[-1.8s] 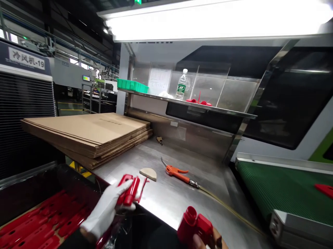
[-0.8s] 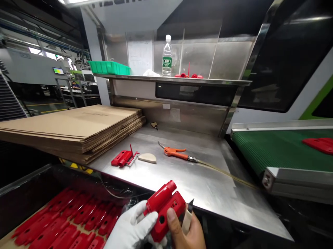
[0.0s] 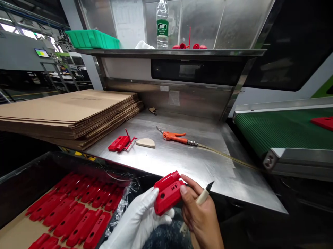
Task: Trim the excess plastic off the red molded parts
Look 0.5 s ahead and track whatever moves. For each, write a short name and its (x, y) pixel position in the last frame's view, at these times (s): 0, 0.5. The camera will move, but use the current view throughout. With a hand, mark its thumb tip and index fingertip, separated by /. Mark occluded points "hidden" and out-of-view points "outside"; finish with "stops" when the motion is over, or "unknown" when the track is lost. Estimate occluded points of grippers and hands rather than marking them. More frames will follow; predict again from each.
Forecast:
left hand: (162, 190)/(168, 188) (173, 207)/(161, 174)

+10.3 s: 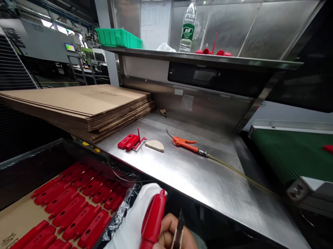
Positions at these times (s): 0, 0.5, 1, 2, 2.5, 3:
red molded part: (153, 220) (139, 202) (129, 189) (117, 193) (129, 202) (125, 191)
trimming knife with cream handle: hidden (178, 162) (185, 161) stops
beige half-round pad: (155, 145) (155, 145) (155, 145) hidden hidden (162, 163)

